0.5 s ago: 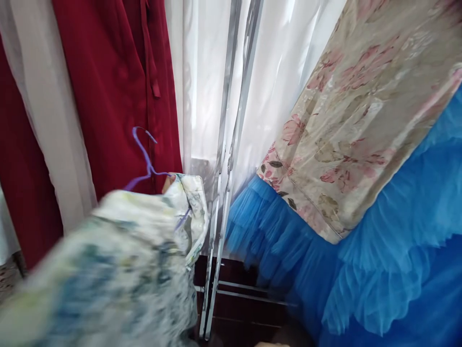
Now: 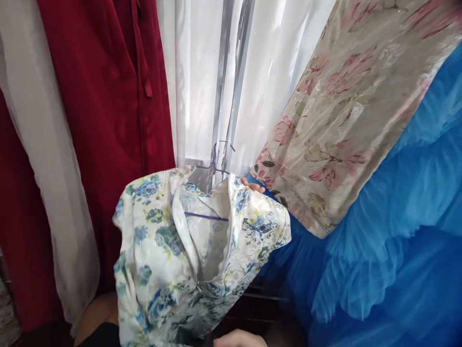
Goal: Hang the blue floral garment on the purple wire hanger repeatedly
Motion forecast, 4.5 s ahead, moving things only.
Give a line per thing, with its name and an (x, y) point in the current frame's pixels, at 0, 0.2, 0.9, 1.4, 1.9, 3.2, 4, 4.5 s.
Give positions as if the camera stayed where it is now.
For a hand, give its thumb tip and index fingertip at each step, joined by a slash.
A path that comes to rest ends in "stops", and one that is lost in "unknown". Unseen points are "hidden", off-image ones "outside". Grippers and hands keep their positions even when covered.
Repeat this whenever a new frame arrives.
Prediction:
blue floral garment: hidden hidden (201, 249) (211, 243) (207, 247) (218, 246) (215, 322) (255, 295)

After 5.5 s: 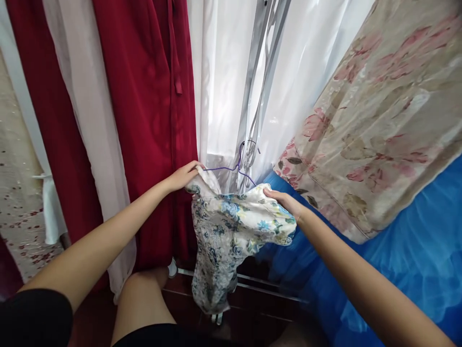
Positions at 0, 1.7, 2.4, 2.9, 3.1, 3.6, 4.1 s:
blue floral garment: (227, 231) (227, 236) (231, 247) (232, 241) (232, 241) (243, 237) (239, 233)
purple wire hanger: (237, 172) (259, 166) (255, 182) stops
right hand: (262, 191)/(257, 197) (292, 213)/(302, 202) (263, 269)/(261, 268) (236, 274)/(236, 284) (241, 273)/(242, 287) (243, 284)/(245, 296) (262, 195)/(261, 205)

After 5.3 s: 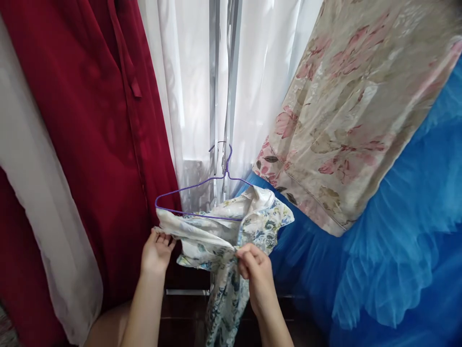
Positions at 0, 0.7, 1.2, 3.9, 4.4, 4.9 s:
blue floral garment: (227, 249) (245, 319) (246, 300) (216, 288) (212, 271) (210, 260)
purple wire hanger: (224, 186) (224, 186) (224, 186) (200, 221) (203, 204) (207, 181)
left hand: (157, 227)/(160, 229) (241, 274)/(239, 248) (192, 289)/(185, 291) (196, 220)/(199, 201) unknown
right hand: (239, 247)/(238, 258) (260, 292)/(241, 285) (270, 267)/(274, 262) unknown

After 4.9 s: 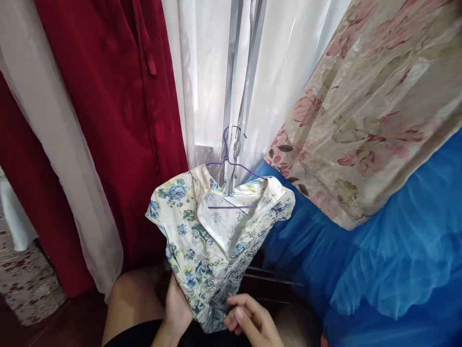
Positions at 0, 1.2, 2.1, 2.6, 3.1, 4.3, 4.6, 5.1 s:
blue floral garment: (215, 241) (222, 234) (216, 239) (216, 234) (216, 223) (261, 303) (265, 261) (224, 237)
left hand: (173, 266)/(193, 257) (225, 285)/(221, 272) (218, 227)/(219, 212) (226, 186)/(230, 185) (164, 157)/(164, 158) (239, 311)/(235, 308) (238, 264)/(230, 276) (180, 214)/(183, 214)
right hand: (234, 299)/(226, 296) (220, 278)/(225, 300) (239, 186)/(236, 199) (232, 191)/(232, 203) (226, 217)/(232, 228) (276, 279)/(272, 274) (293, 195)/(295, 190) (254, 182)/(258, 185)

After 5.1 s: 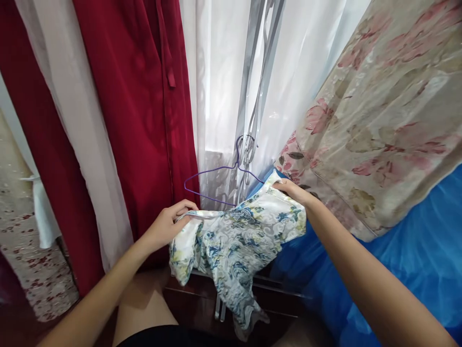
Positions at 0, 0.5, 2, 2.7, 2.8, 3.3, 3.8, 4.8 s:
blue floral garment: (238, 241) (223, 232) (227, 231) (236, 243) (236, 244) (238, 244) (240, 243) (249, 232)
purple wire hanger: (235, 178) (235, 178) (273, 165) (258, 179) stops
left hand: (195, 216)/(198, 217) (192, 164)/(194, 159) (201, 199)/(220, 206) (227, 282)/(225, 266) (226, 281)/(224, 264) (229, 283)/(226, 267) (232, 286)/(230, 268) (244, 285)/(246, 292)
right hand: (267, 187)/(271, 190) (270, 189)/(265, 190) (294, 213)/(300, 187) (251, 266)/(252, 277) (241, 269)/(243, 285) (245, 286)/(248, 305) (247, 287)/(251, 297) (254, 264)/(257, 280)

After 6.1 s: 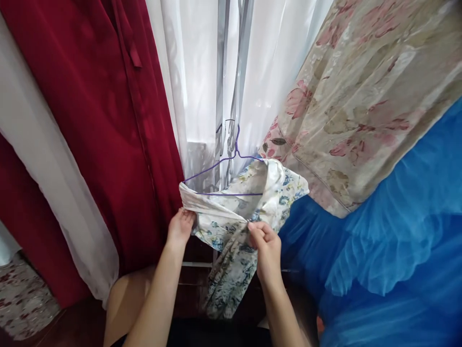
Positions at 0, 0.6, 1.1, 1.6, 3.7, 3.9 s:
blue floral garment: (237, 227) (269, 249) (239, 272) (217, 227) hidden hidden
left hand: (184, 208)/(183, 210) (260, 238)/(263, 242) unknown
right hand: (248, 224)/(249, 234) (254, 256)/(243, 254) (273, 239)/(277, 242) (251, 197)/(250, 203) unknown

